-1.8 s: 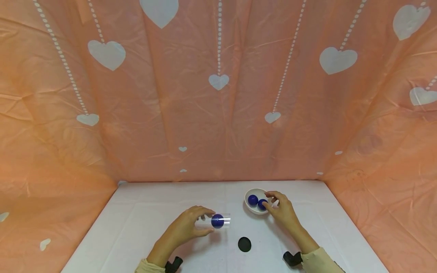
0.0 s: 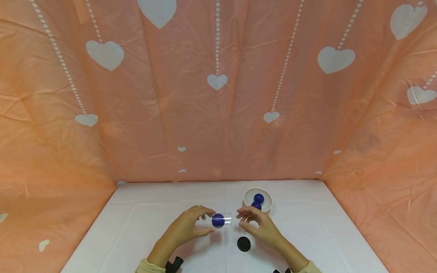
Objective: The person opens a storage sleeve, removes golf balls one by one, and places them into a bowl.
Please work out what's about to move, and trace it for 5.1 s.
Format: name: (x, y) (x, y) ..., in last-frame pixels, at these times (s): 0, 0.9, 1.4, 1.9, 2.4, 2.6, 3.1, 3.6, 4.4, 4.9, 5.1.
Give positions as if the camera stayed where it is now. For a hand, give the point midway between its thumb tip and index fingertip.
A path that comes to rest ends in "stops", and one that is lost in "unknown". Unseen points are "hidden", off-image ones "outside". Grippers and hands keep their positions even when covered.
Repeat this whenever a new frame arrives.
blue golf ball: (218, 221) (219, 220) (219, 221) (220, 221) (225, 221) (228, 221) (232, 221) (238, 214) (258, 200) (263, 198) (264, 198)
right hand: (236, 218) (230, 222) (231, 222) (230, 223) (230, 222) (230, 223) (230, 223) (237, 216) (255, 202) (261, 199) (261, 200)

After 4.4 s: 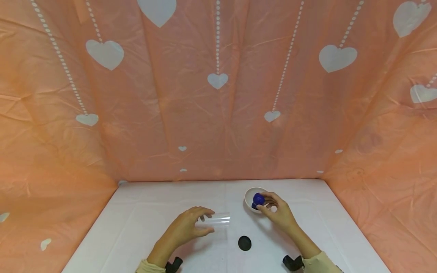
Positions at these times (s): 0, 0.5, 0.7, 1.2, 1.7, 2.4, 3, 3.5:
clear plastic storage tube: (212, 221) (212, 221) (212, 221) (212, 221) (209, 218) (206, 217) (202, 218) (201, 221)
right hand: (256, 201) (261, 199) (262, 200) (263, 200) (265, 200) (268, 201) (270, 205) (273, 205)

